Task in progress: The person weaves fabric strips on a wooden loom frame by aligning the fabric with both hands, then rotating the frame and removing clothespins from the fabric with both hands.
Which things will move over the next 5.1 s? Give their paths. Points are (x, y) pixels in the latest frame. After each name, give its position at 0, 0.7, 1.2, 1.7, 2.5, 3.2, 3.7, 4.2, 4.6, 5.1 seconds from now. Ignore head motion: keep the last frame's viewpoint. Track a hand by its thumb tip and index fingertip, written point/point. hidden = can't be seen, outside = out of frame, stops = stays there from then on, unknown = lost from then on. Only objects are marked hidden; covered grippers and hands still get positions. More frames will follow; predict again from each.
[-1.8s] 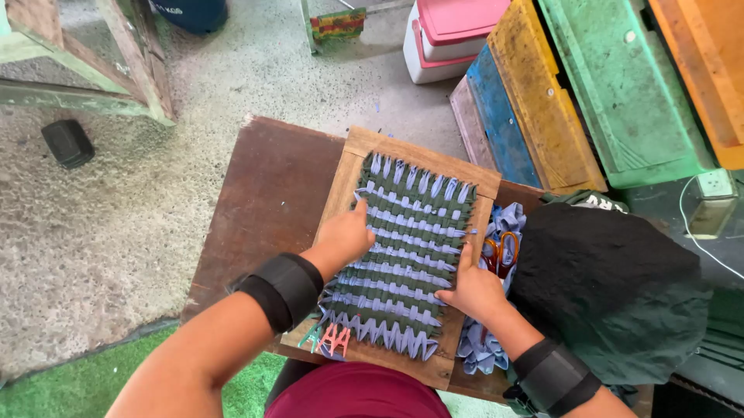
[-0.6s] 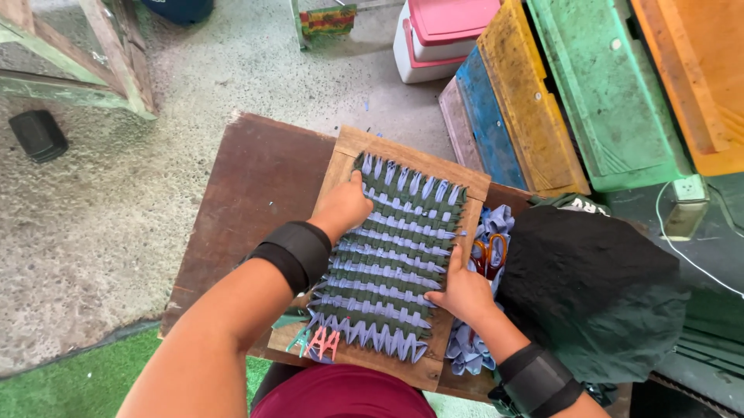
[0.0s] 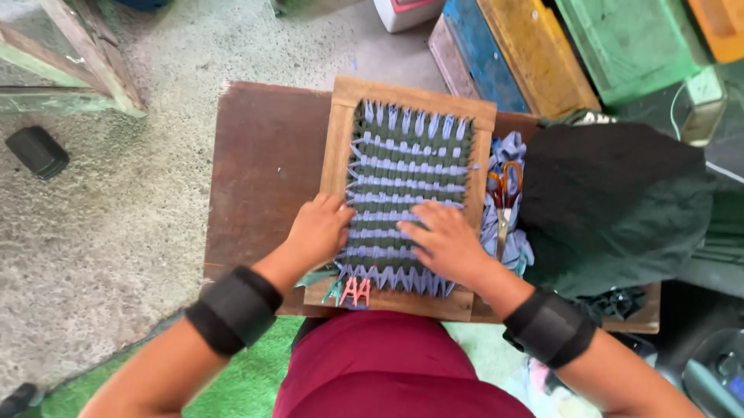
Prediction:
wooden loom frame with woven fabric: (403, 197) (403, 197) (403, 197) (403, 197) (403, 197) (403, 197) (403, 197) (368, 196) stops
left hand: (344, 234)/(352, 214) (338, 249)/(328, 228) (316, 254)/(324, 239) (324, 249)/(325, 228) (315, 252)/(321, 235) (318, 256)/(323, 232) (315, 257)/(322, 231) (315, 294)/(316, 268) (314, 298)/(315, 269) (316, 278)/(309, 250)
right hand: (417, 252)/(402, 225) (385, 306)/(355, 276) (356, 283)/(347, 258) (353, 282)/(332, 260) (347, 272)/(323, 255) (343, 271)/(328, 271) (364, 289)/(348, 265) (385, 285)/(386, 261) (396, 280)/(393, 254) (388, 273)/(388, 256)

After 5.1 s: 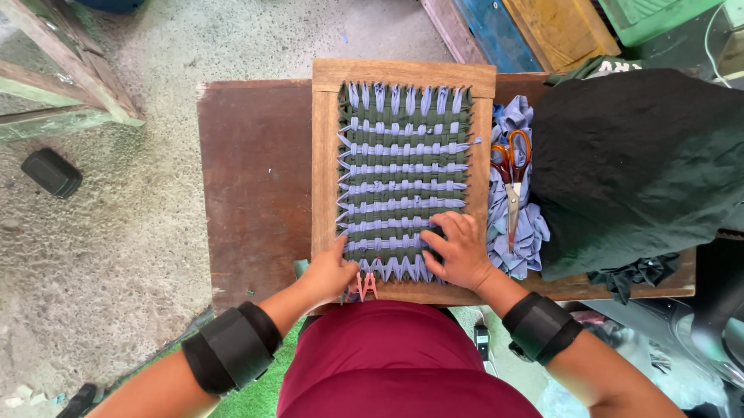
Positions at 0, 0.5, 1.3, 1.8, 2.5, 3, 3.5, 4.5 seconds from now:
left hand: (353, 266)/(341, 237) (357, 249)/(340, 217) (367, 223)/(349, 196) (363, 212)/(348, 177) (342, 194)/(351, 184) (383, 196)/(400, 170) (412, 205)/(434, 141) (386, 242)/(401, 165)
right hand: (427, 253)/(425, 235) (430, 247)/(428, 235) (438, 241)/(438, 228) (436, 240)/(436, 227) (435, 240)/(436, 228) (437, 240)/(437, 225) (429, 256)/(435, 207) (428, 274)/(431, 225)

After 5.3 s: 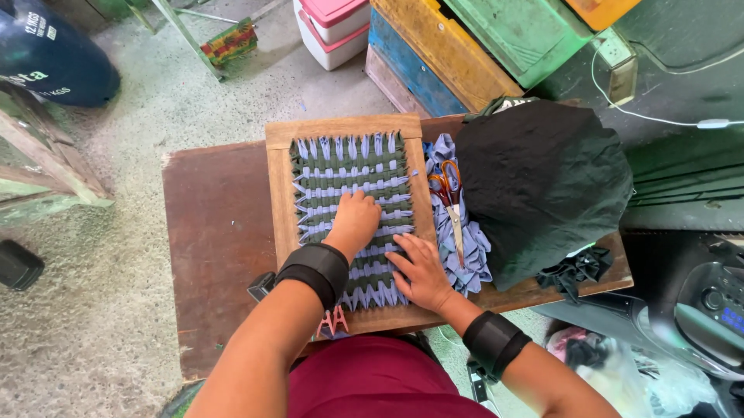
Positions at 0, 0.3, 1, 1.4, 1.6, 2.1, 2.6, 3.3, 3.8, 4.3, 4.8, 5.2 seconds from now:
wooden loom frame with woven fabric: (352, 222) (352, 222) (352, 222) (352, 222) (352, 222) (360, 220) (355, 225) (305, 212) (298, 268) stops
left hand: (372, 217)/(372, 216) (368, 215)/(372, 209) (374, 219)/(377, 206) (369, 196)/(368, 186) (371, 195)/(369, 183) (308, 134)/(291, 99) (317, 149)/(302, 125) (205, 219)/(172, 193) (213, 322)/(181, 309) (250, 327)/(231, 294) (384, 309)/(399, 276) (383, 301)/(400, 282)
right hand: (395, 273)/(388, 254) (394, 275)/(388, 256) (395, 278)/(389, 258) (399, 280)/(392, 261) (402, 278)/(395, 261) (441, 294)/(444, 274) (430, 311)/(448, 305) (444, 225)/(453, 208) (398, 202)/(407, 175) (415, 297)/(413, 279) (420, 301)/(418, 286) (422, 302)/(425, 289)

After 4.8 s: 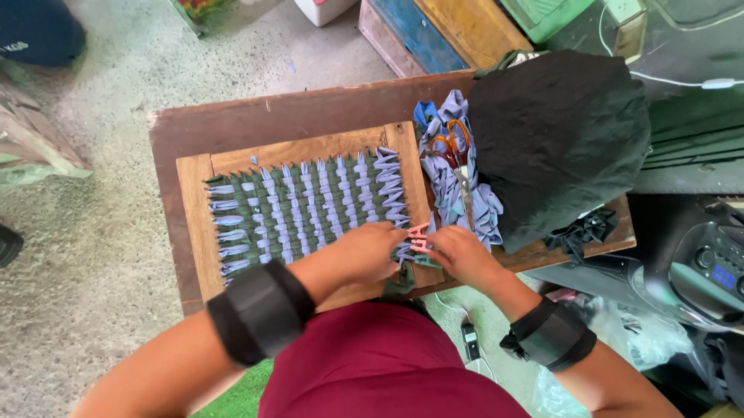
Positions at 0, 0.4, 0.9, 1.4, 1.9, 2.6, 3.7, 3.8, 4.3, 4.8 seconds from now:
green clothespin: (425, 261) (425, 261) (425, 261) (425, 261) (425, 261) (425, 261) (426, 270) (435, 268) (410, 280) (418, 252)
pink clothespin: (420, 245) (420, 245) (420, 245) (420, 245) (414, 245) (369, 248) (378, 251) (379, 251) (417, 249) (422, 257)
pink clothespin: (418, 231) (418, 231) (418, 231) (418, 231) (418, 231) (417, 234) (431, 268) (443, 266) (422, 281) (423, 250)
left hand: (394, 263)/(407, 231) (391, 256)/(406, 238) (382, 262)/(402, 247) (384, 260)/(407, 249) (380, 261)/(405, 248) (373, 248)/(372, 235) (379, 252)/(371, 237) (380, 250)/(372, 236) (424, 253)/(415, 245) (412, 247)/(417, 254)
right hand: (427, 256)/(425, 241) (429, 256)/(432, 244) (431, 256)/(427, 243) (436, 255)/(428, 238) (434, 254)/(431, 239) (427, 242)/(426, 229) (434, 279)/(434, 261) (445, 276)/(447, 257) (421, 280)/(414, 260) (428, 255)/(419, 233)

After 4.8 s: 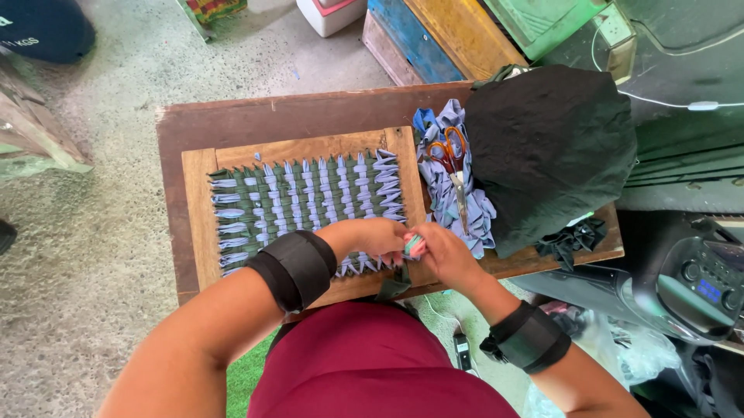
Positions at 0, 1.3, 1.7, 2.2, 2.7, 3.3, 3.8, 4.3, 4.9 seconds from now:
wooden loom frame with woven fabric: (307, 218) (304, 220) (296, 220) (266, 206) stops
green clothespin: (413, 245) (419, 190) stops
pink clothespin: (416, 250) (415, 208) stops
pink clothespin: (417, 243) (440, 191) stops
left hand: (407, 244)/(411, 253) (242, 189)/(222, 154) (250, 190)/(234, 161) (375, 239)/(389, 236) (383, 241)/(381, 239) stops
right hand: (422, 252)/(414, 229) (418, 249)/(414, 214) (411, 242)/(405, 227) (404, 237)/(401, 231) (398, 235)/(397, 236) (398, 231)/(395, 234) (398, 227)/(394, 234) (397, 224)/(393, 232) (400, 211)/(397, 219)

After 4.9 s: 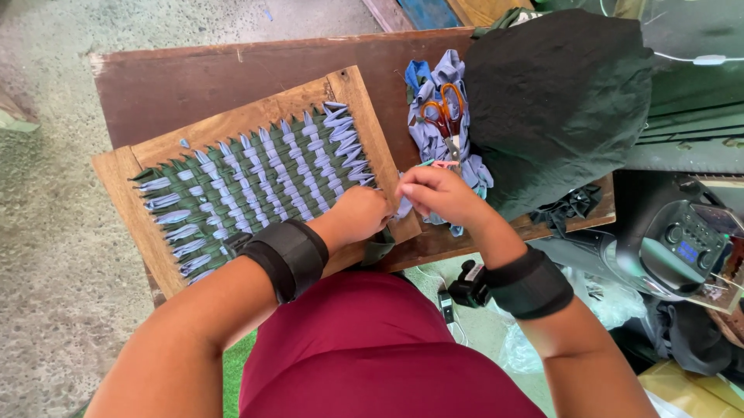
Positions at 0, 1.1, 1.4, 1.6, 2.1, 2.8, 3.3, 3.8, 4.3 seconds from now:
right hand: (406, 189)/(402, 197) (400, 218)/(396, 208) (397, 223)/(396, 217) (402, 225)/(400, 217) (405, 214)/(407, 209) (400, 214)/(398, 211) (399, 217)/(393, 217) (400, 214)/(393, 213) (392, 214)/(392, 208)

